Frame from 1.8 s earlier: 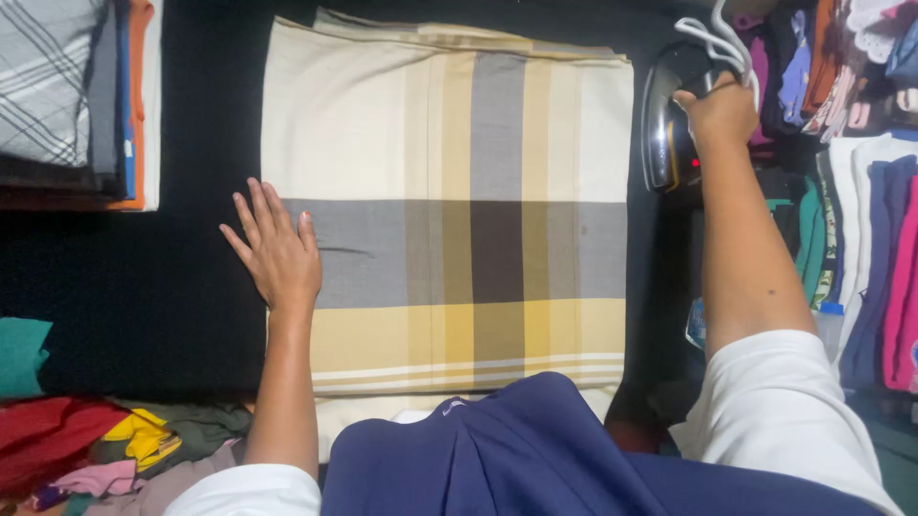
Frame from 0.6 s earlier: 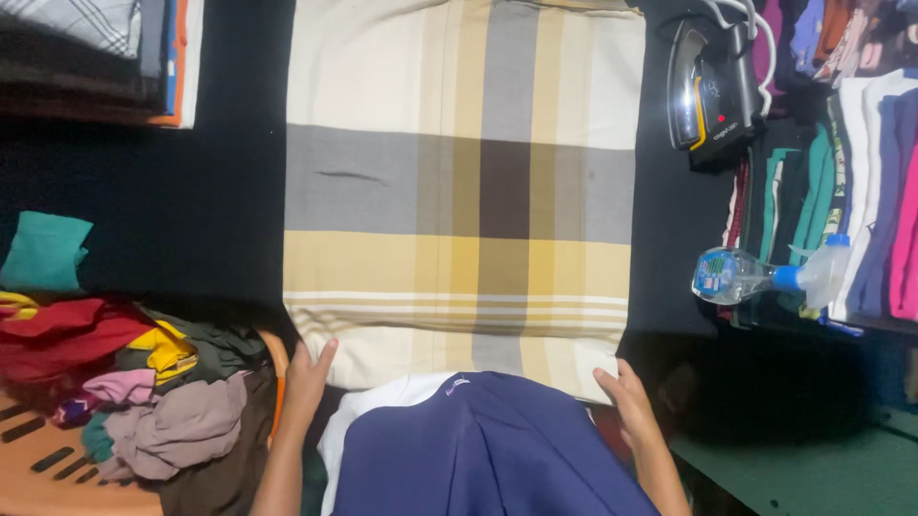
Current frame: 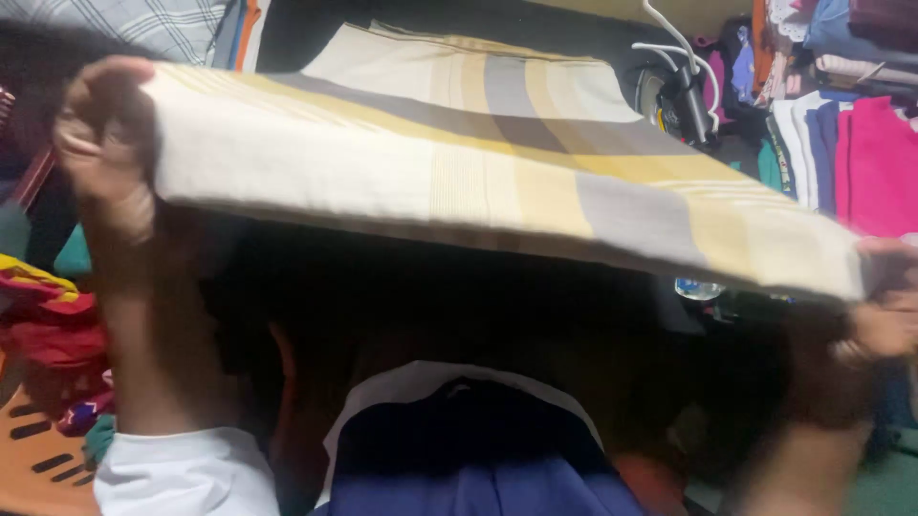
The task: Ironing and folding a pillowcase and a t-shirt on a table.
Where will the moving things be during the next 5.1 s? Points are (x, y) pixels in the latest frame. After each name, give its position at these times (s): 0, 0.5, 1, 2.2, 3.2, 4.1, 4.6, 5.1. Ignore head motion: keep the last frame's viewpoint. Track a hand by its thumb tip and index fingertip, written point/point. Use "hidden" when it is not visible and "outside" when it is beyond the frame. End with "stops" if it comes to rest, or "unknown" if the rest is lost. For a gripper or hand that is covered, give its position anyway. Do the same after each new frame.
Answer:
beige and grey plaid pillowcase: (488, 172) (457, 169) (444, 168) (460, 187) (445, 69) stops
black clothes iron with white cord: (674, 103) (674, 103) (674, 103) (674, 103) (664, 70) (490, 15) (560, 20) (551, 33)

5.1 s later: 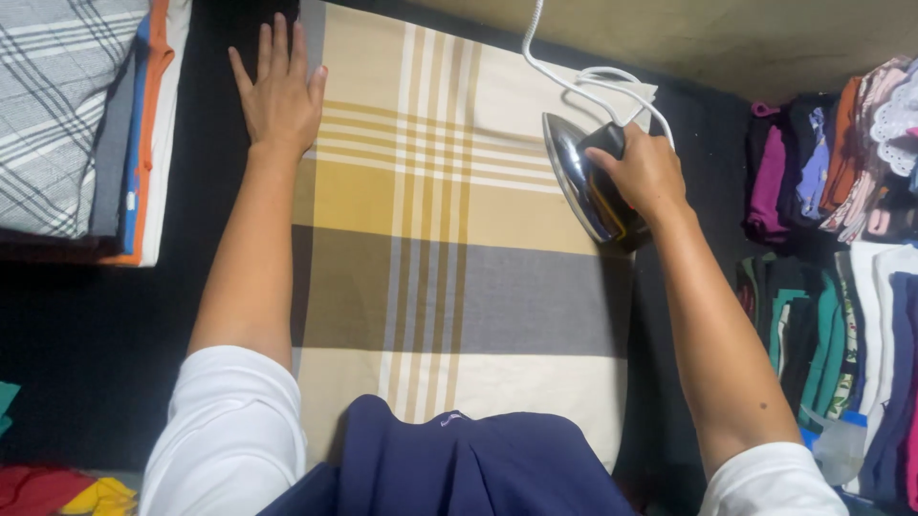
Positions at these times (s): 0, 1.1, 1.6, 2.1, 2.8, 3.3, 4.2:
beige and grey plaid pillowcase: (466, 236) (484, 279) (498, 312) (515, 351) (494, 338) (485, 339) (491, 343)
black clothes iron with white cord: (597, 179) (409, 160) (382, 376) (394, 342) (421, 289) (532, 454) (714, 297)
left hand: (321, 70)/(295, 25) (337, 455)/(314, 445) (314, 474)/(307, 477) (323, 471)/(323, 468) (321, 458)/(325, 457) (326, 465)/(330, 462) (337, 422)/(300, 406)
right hand: (590, 151)/(621, 132) (382, 142)/(411, 119) (369, 385)/(386, 351) (373, 357)/(394, 325) (400, 292)/(426, 267) (545, 476)/(540, 454) (725, 292)/(765, 279)

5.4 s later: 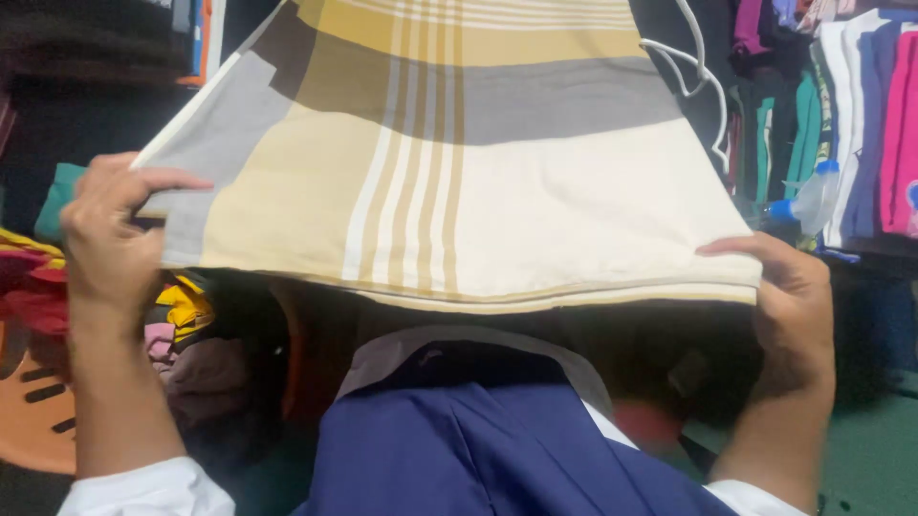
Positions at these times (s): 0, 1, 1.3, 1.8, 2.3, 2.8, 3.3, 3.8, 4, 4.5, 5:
beige and grey plaid pillowcase: (452, 165) (432, 93) (421, 86) (422, 75) (434, 104) (407, 83) stops
black clothes iron with white cord: hidden (652, 152) (652, 152) (652, 152) (652, 152) (639, 140) (498, 115) (532, 62) (555, 62) (584, 100) (598, 138)
left hand: (203, 218)/(195, 181) outside outside (245, 121)/(211, 82) (255, 153)/(228, 125) (478, 172)/(467, 125) (416, 87)/(406, 52) (381, 38)/outside (378, 36)/outside (334, 16)/outside (318, 7)/outside
right hand: (726, 277)/(715, 246) (608, 76)/(618, 52) (604, 67)/(614, 28) (590, 170)/(631, 136) (612, 211)/(632, 190) (644, 119)/(672, 111) (505, 96)/(531, 78) (520, 32)/(554, 15) (553, 30)/(587, 19) (586, 67)/(621, 64) (606, 104)/(641, 107)

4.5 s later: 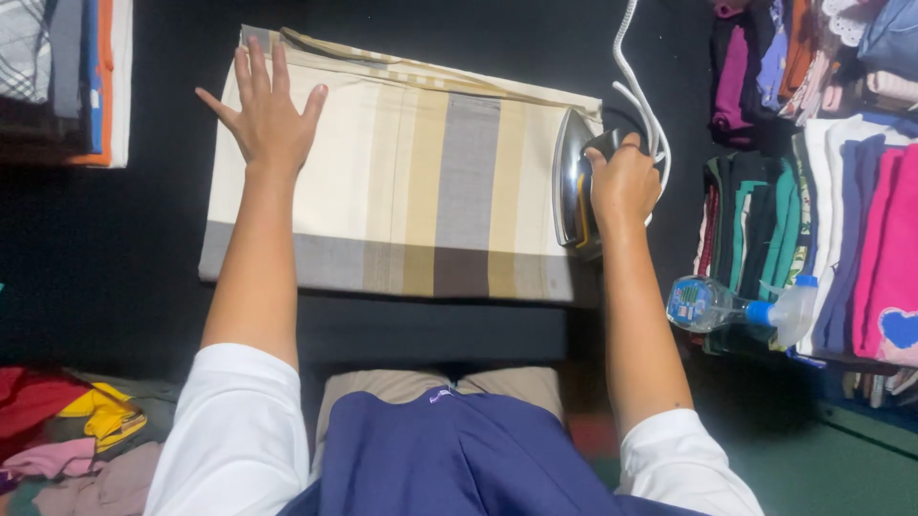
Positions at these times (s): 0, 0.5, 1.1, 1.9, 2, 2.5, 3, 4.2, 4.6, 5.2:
black clothes iron with white cord: (588, 179) (600, 215) (555, 252) (323, 246) (307, 223) (304, 74) (279, 216) (440, 135) (530, 154) (628, 181)
left hand: (324, 88)/(279, 40) (306, 79)/(268, 37) (214, 170)/(176, 135) (198, 233)/(194, 239) (198, 234)/(194, 241) (194, 238)/(194, 247) (153, 240)/(171, 240) (286, 165)/(255, 127) (345, 113)/(310, 64) (348, 118)/(313, 69)
right hand: (592, 149)/(628, 148) (610, 185)/(645, 189) (560, 243)/(593, 234) (312, 253)/(319, 222) (295, 222)/(302, 196) (277, 33)/(295, 18) (268, 210)/(281, 178) (435, 101)/(459, 89) (524, 121)/(557, 103) (631, 148)/(667, 151)

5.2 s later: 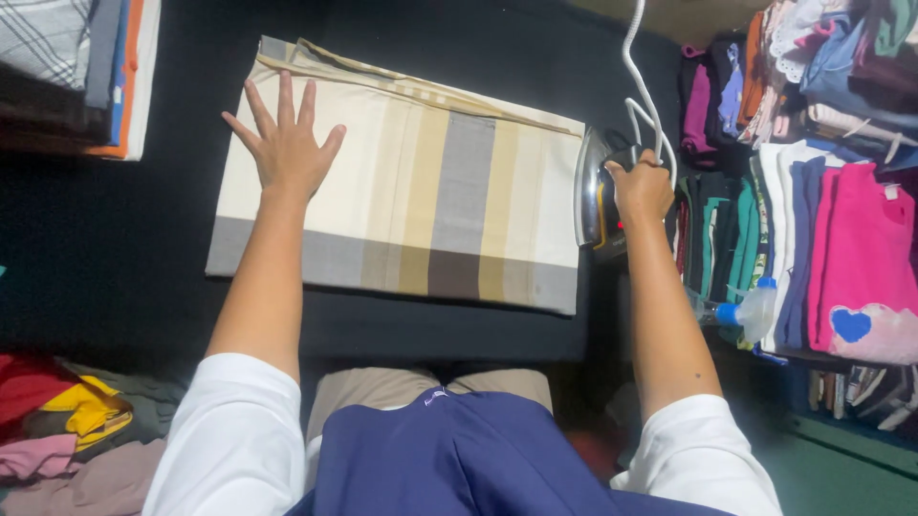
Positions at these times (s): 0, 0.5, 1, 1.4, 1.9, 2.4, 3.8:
beige and grey plaid pillowcase: (402, 182) (402, 182) (394, 186) (382, 184) (349, 186) (350, 176) (351, 186)
black clothes iron with white cord: (605, 193) (633, 193) (645, 199) stops
left hand: (342, 127)/(310, 81) (474, 178)/(476, 135) (514, 170)/(510, 123) (490, 260)/(487, 218) (460, 346)/(448, 317) (389, 267)/(390, 243) (323, 99)/(294, 63)
right hand: (608, 164)/(641, 167) (621, 196)/(658, 175) (566, 271)/(559, 263) (518, 262)/(540, 193) (393, 259)/(401, 183) (412, 225)/(417, 190) (437, 135)/(470, 96)

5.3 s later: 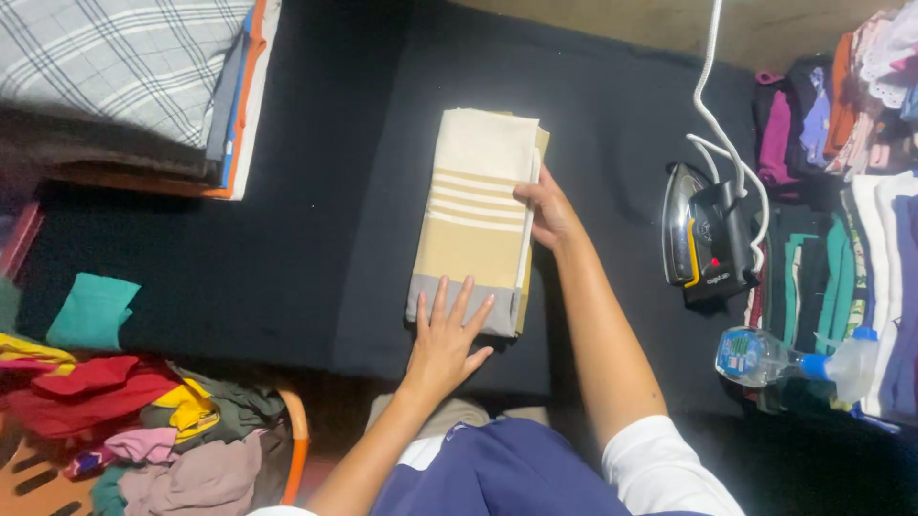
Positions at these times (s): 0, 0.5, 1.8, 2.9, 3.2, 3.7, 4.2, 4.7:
beige and grey plaid pillowcase: (478, 222) (478, 213) (478, 213) (478, 213) (478, 213) (599, 161) (434, 233) (425, 233)
black clothes iron with white cord: (706, 234) (706, 234) (461, 281) (552, 153) (617, 179) (652, 209) (663, 221) (519, 231)
left hand: (490, 350)/(492, 294) (492, 348)/(497, 301) (354, 324)/(354, 308) (473, 314)/(486, 282) (483, 310)/(501, 281) (552, 168)/(555, 153) (327, 193)/(328, 190) (347, 188)/(330, 176)
right hand: (516, 188)/(517, 147) (601, 175)/(614, 139) (450, 279)/(469, 266) (548, 121)/(571, 114) (618, 153)/(646, 148) (659, 178)/(690, 179) (667, 187)/(701, 186) (516, 210)/(547, 199)

